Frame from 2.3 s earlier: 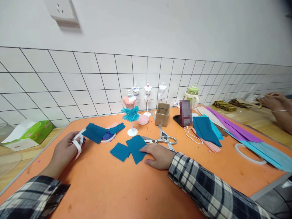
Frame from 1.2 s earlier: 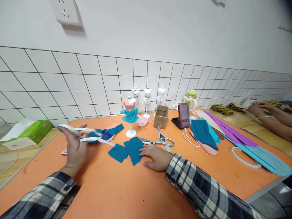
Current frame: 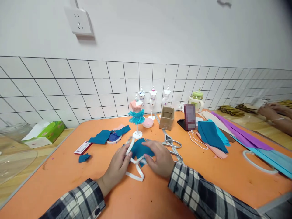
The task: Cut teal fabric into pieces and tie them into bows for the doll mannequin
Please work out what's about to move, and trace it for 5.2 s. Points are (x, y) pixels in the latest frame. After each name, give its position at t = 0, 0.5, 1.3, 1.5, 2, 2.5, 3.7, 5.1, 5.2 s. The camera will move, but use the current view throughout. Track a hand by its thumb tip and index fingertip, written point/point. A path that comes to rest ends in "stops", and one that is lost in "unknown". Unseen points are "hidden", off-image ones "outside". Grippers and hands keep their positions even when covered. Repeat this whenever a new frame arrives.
thin roll of double-sided tape: (130, 148) (135, 162) (134, 158) (135, 158) (134, 153) (134, 149) (136, 147) (137, 151) (137, 151)
left hand: (131, 152)/(134, 143) (137, 165)/(141, 163) (138, 162)/(136, 156) (135, 159)/(136, 156) (139, 162)/(135, 160) (135, 159)/(138, 158) (135, 160)/(142, 155) (137, 161)/(139, 162) (136, 160)/(139, 162)
right hand: (146, 155)/(142, 146) (143, 159)/(140, 160) (147, 153)/(145, 154) (148, 153)/(146, 155) (149, 148)/(150, 154) (152, 142)/(153, 153) (146, 152)/(147, 154) (146, 156)/(144, 159) (145, 157)/(144, 159)

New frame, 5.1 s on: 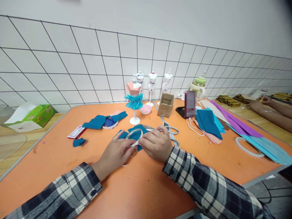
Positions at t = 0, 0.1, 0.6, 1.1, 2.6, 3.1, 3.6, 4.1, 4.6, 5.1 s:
thin roll of double-sided tape: (134, 137) (133, 136) (134, 133) (135, 135) (131, 143) (130, 151) (91, 118) (81, 123) (76, 125) (76, 125)
short thin strip of tape: hidden hidden hidden hidden hidden (140, 159) (141, 149) (142, 146) (142, 148) (138, 147)
left hand: (133, 146)/(136, 147) (133, 146)/(135, 147) (134, 144)/(138, 145) (135, 146)/(138, 147) (136, 150)/(134, 153) (136, 159)/(139, 162) (97, 122)/(98, 120) (87, 124)/(85, 124) (139, 146)/(137, 139) (136, 144)/(136, 148)
right hand: (143, 141)/(141, 144) (142, 142)/(141, 144) (142, 140)/(143, 141) (142, 137)/(148, 146) (142, 147)/(140, 150) (140, 155)/(140, 157) (143, 144)/(142, 147) (141, 147)/(140, 141) (140, 150)/(141, 124) (139, 147)/(134, 136)

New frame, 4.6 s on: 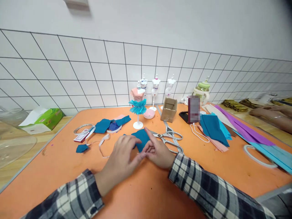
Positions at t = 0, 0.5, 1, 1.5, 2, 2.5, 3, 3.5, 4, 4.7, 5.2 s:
short thin strip of tape: (146, 154) (142, 152) (140, 147) (142, 152) (143, 154) hidden hidden hidden (167, 127) (165, 128) hidden
left hand: (143, 151)/(141, 144) (140, 150)/(140, 154) (137, 146)/(136, 154) (140, 152)/(140, 152) (140, 153)/(140, 158) (132, 140)/(131, 149) (133, 141)/(137, 134) (136, 144)/(136, 145) (136, 144)/(136, 138) (136, 145)/(138, 144) (136, 145)/(138, 145)
right hand: (143, 156)/(145, 129) (143, 152)/(138, 141) (146, 147)/(143, 145) (145, 151)/(144, 152) (145, 153)/(144, 155) (130, 188)/(126, 195) (165, 132)/(164, 128) (164, 136)/(166, 138) (168, 129)/(167, 128) (167, 135)/(164, 131) (166, 137)/(167, 133)

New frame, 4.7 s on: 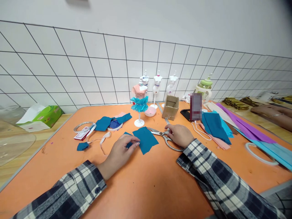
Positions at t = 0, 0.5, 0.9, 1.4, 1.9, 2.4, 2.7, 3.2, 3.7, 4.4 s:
right hand: (168, 133)/(166, 129) (167, 135)/(168, 131) (169, 135)/(171, 133) (169, 135)/(169, 135) (169, 129)/(169, 134) (169, 134)/(170, 133) stops

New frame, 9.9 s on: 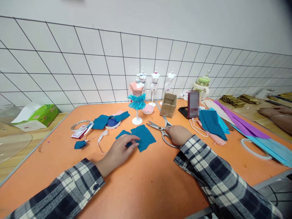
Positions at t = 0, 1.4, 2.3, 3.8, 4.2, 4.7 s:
short thin strip of tape: hidden (151, 136) (144, 148) (166, 127) stops
left hand: (136, 143)/(139, 140) (145, 156)/(146, 159) (147, 156)/(148, 158) (147, 160)/(147, 163) stops
right hand: (168, 133)/(167, 133) (154, 136)/(154, 136) (146, 148)/(145, 149) (167, 129)/(166, 129) stops

